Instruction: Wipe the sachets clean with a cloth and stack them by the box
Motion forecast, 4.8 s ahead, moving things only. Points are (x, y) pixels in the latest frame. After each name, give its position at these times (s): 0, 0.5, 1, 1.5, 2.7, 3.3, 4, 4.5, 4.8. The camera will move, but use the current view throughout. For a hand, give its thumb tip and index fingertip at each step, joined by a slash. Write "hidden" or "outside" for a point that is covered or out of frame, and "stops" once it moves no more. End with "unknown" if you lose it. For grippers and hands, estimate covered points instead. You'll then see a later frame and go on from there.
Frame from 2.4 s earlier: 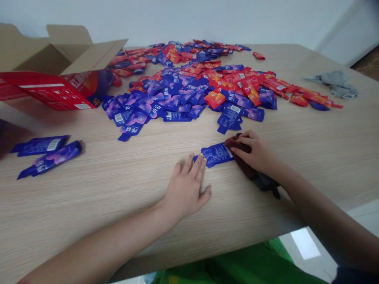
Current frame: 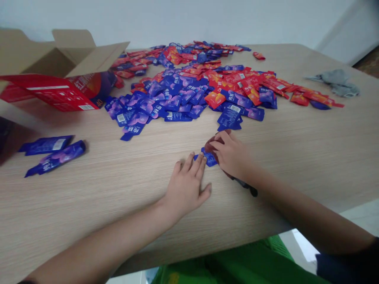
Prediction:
brown and grey cloth: (230, 169) (250, 162) (238, 170) (234, 172) (236, 174) (256, 172) (246, 166) (231, 166) (243, 166)
right hand: (215, 151)/(210, 150) (234, 142)/(226, 142) (226, 151)/(220, 150) (221, 152)/(215, 151) (221, 159)/(215, 160) (237, 152)/(230, 153) (230, 146)/(224, 146) (219, 146)/(213, 147) (227, 146)/(221, 147)

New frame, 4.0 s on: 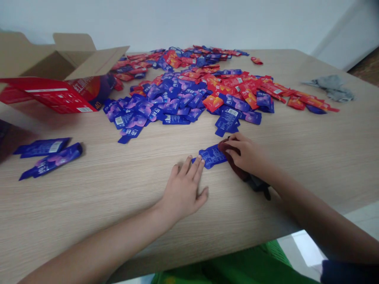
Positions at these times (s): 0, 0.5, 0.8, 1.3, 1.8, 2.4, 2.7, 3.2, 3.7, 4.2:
brown and grey cloth: (243, 170) (228, 170) (240, 170) (229, 171) (243, 172) (240, 181) (252, 174) (227, 174) (241, 169) (232, 177)
purple sachet: (213, 155) (208, 160) (210, 157) (207, 160) (210, 157) (210, 158) (212, 157) (205, 160) (211, 158) (207, 159)
right hand: (228, 150)/(222, 149) (216, 150)/(210, 151) (225, 150)/(219, 150) (215, 150)/(209, 150) (228, 151)/(223, 150) (223, 159)/(217, 158) (231, 150)/(225, 149) (212, 152)/(209, 150) (226, 146)/(220, 143) (218, 155)/(214, 153)

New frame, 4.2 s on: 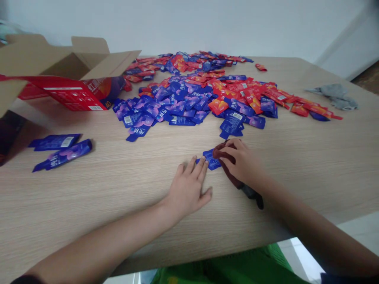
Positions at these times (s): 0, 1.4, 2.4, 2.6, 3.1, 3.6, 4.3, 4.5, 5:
brown and grey cloth: (237, 177) (262, 161) (266, 155) stops
purple sachet: (213, 159) (220, 158) (142, 154) (89, 162) (74, 153) (77, 152) stops
red and orange sachet: (219, 106) (219, 106) (219, 106) (219, 106) (219, 106) (214, 105) (211, 142) (214, 165) (217, 168)
left hand: (212, 189)/(208, 164) (211, 182)/(209, 166) (126, 167)/(143, 153) (78, 175)/(97, 156) (84, 159)/(79, 146) (170, 124)/(179, 120) (199, 144)/(201, 141) (202, 175)/(205, 163) (206, 189)/(207, 172)
right hand: (223, 156)/(219, 154) (249, 140)/(246, 137) (151, 153)/(144, 154) (100, 159)/(93, 161) (99, 151)/(86, 146) (207, 108)/(215, 101) (217, 146)/(202, 144) (232, 174)/(210, 176) (252, 152)/(252, 134)

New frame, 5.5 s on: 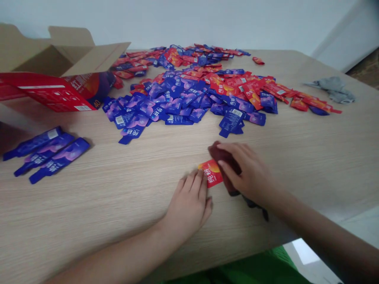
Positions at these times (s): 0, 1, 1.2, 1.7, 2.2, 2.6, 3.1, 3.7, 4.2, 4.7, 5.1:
brown and grey cloth: (236, 175) (225, 182) (230, 179) (249, 177) (236, 178) (250, 179) (234, 179) (228, 186) (250, 183) (228, 186) (255, 184)
red and orange sachet: (214, 172) (211, 178) (212, 175) (217, 172) (214, 172) (217, 171) (213, 173) (211, 179) (216, 170) (210, 181) (218, 170)
right hand: (224, 162)/(218, 151) (213, 169)/(206, 161) (214, 171)/(209, 162) (234, 162)/(227, 155) (222, 166)/(217, 160) (235, 163)/(228, 158) (220, 168)/(216, 162) (215, 171)/(209, 167) (233, 166)/(228, 162) (212, 175)/(208, 171) (238, 165)/(234, 163)

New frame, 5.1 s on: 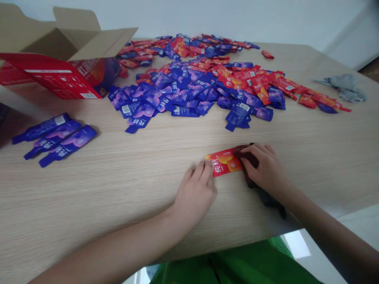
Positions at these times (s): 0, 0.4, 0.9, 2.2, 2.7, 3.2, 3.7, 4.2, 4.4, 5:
brown and grey cloth: (258, 177) (233, 177) (259, 178) (231, 175) (256, 178) (235, 174) (259, 178) (238, 174) (255, 176) (233, 173)
red and orange sachet: (223, 162) (215, 168) (223, 162) (215, 170) (222, 162) (216, 166) (223, 163) (218, 164) (222, 162) (216, 166)
right hand: (243, 158)/(239, 155) (224, 161)/(218, 158) (243, 158)/(239, 154) (219, 159)/(214, 157) (242, 156)/(239, 153) (220, 159)/(218, 156) (245, 155)/(242, 153) (224, 158)/(222, 156) (240, 156)/(237, 153) (218, 160)/(217, 156)

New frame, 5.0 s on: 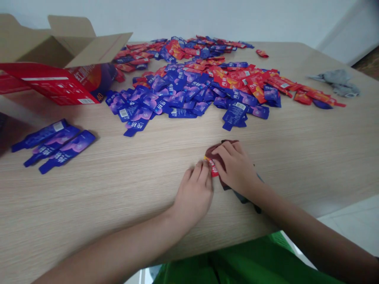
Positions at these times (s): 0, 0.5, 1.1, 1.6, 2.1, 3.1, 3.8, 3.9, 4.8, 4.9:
brown and grey cloth: (231, 172) (244, 164) (243, 158) (232, 164) (245, 157) (236, 160) (253, 162) (246, 159) (240, 160) (229, 165)
red and orange sachet: (214, 166) (218, 162) (214, 156) (210, 160) (215, 156) (213, 157) (216, 155) (215, 156) (213, 157) (209, 162)
left hand: (208, 185)/(210, 169) (211, 185)/(208, 166) (210, 183)/(206, 161) (210, 182)/(205, 162) (209, 183)/(206, 161) (210, 183)/(205, 162) (209, 183)/(205, 161) (209, 183)/(205, 161) (209, 183)/(205, 163) (210, 183)/(204, 165)
right hand: (216, 160)/(214, 156) (230, 153)/(228, 149) (227, 145)/(225, 141) (216, 157)/(214, 153) (228, 144)/(228, 140) (222, 148)/(220, 145) (235, 143)/(232, 141) (229, 145)/(226, 142) (224, 148)/(223, 146) (215, 156)/(213, 153)

